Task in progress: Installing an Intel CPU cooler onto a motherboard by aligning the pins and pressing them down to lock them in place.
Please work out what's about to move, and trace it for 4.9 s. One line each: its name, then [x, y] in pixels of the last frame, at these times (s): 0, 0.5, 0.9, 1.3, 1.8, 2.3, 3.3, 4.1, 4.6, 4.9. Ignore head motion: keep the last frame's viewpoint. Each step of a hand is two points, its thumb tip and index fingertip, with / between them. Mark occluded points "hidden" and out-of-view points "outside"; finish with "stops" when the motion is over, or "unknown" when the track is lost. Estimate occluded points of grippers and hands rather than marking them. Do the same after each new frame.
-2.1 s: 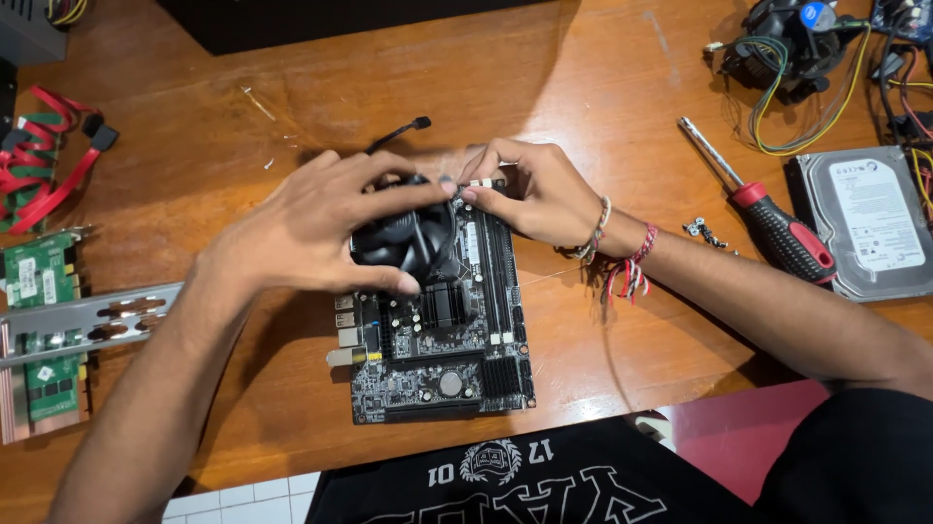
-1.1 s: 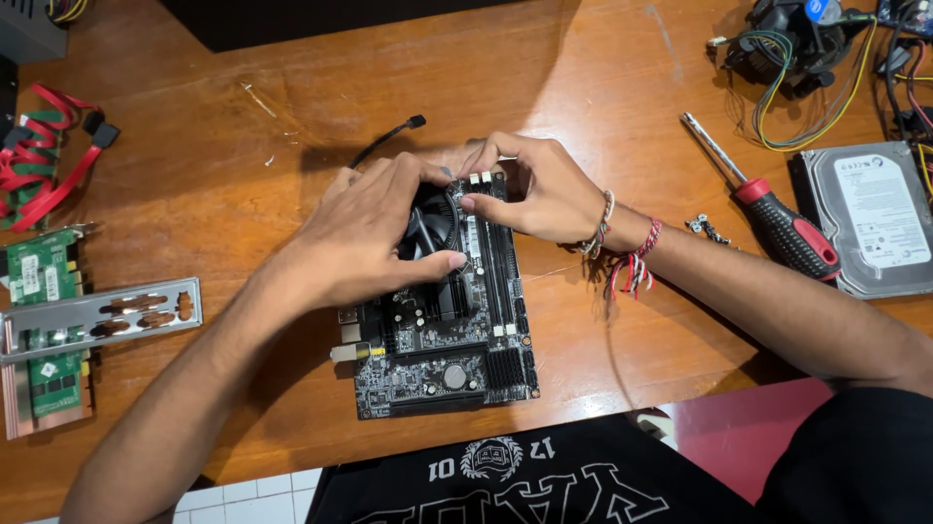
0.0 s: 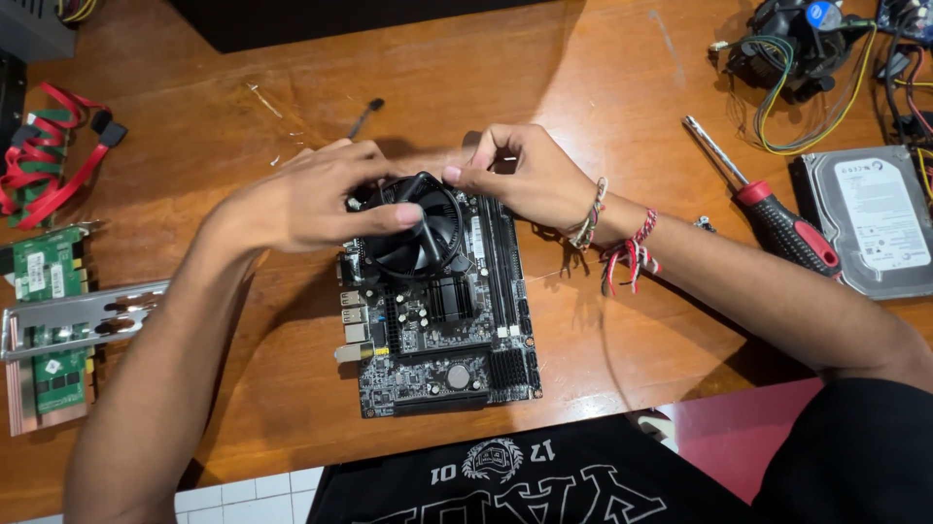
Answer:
left hand: [417, 220]/[408, 196] [413, 228]/[394, 205] [418, 226]/[402, 207] [415, 224]/[400, 202] [426, 225]/[399, 206] [437, 232]/[398, 205] [380, 272]/[391, 197] [382, 280]/[385, 196] [380, 282]/[390, 191] [398, 295]/[428, 166]
right hand: [444, 178]/[468, 178] [448, 183]/[448, 180] [442, 180]/[445, 179] [445, 188]/[445, 176] [437, 251]/[432, 186] [448, 282]/[424, 180] [458, 274]/[430, 181] [445, 184]/[451, 208] [445, 182]/[445, 202] [439, 183]/[425, 200]

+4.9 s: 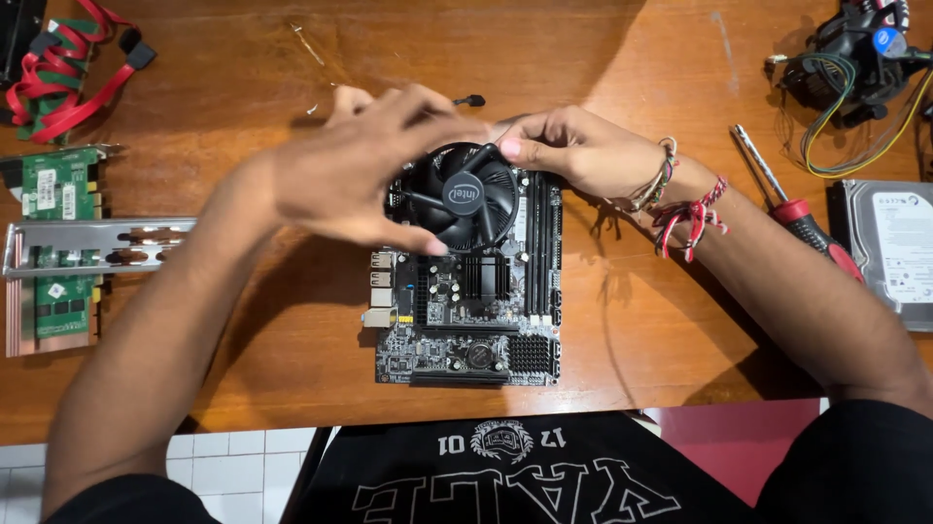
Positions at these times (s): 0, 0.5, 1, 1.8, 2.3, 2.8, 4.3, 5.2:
black Intel CPU cooler: [461, 196] [457, 200] [459, 202] [459, 208] [456, 203] [458, 203] [461, 193] [464, 129]
left hand: [439, 261]/[487, 132] [460, 258]/[499, 136] [455, 260]/[484, 158] [450, 258]/[499, 155] [455, 260]/[481, 149] [466, 262]/[488, 147] [455, 259]/[467, 150] [513, 172]/[421, 101]
right hand: [501, 151]/[477, 168] [511, 150]/[485, 150] [518, 152]/[526, 168] [507, 152]/[534, 171] [513, 182]/[497, 158] [508, 172]/[500, 161] [516, 171]/[518, 143] [536, 190]/[518, 110]

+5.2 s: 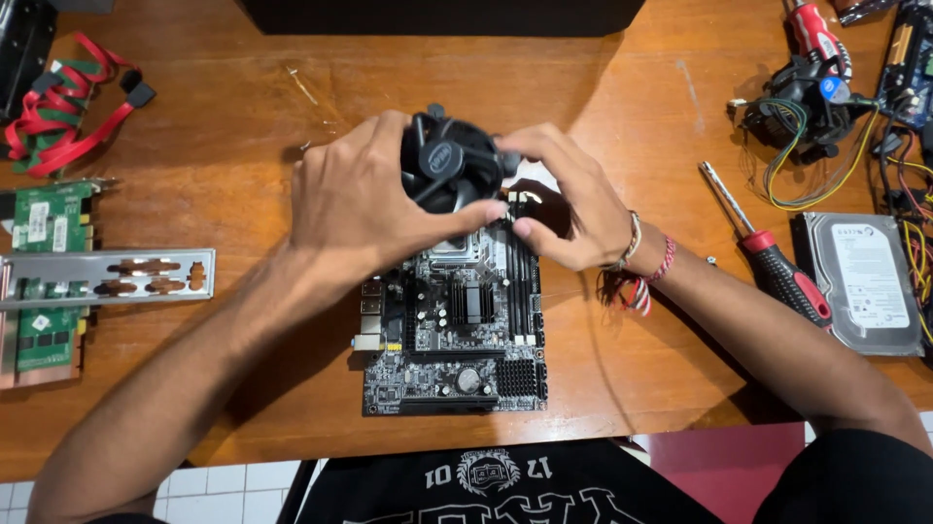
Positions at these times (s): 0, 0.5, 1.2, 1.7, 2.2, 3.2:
black Intel CPU cooler: [450, 164] [463, 180] [442, 223] [446, 229] stops
left hand: [497, 204]/[411, 139] [490, 234]/[379, 182] [431, 295]/[466, 167] [435, 300]/[467, 177] [436, 305]/[466, 177] [427, 289]/[477, 191]
right hand: [518, 222]/[500, 148] [472, 249]/[496, 143] [524, 232]/[503, 158] [508, 206]/[507, 192] [507, 202]/[514, 188] [513, 197]/[497, 190]

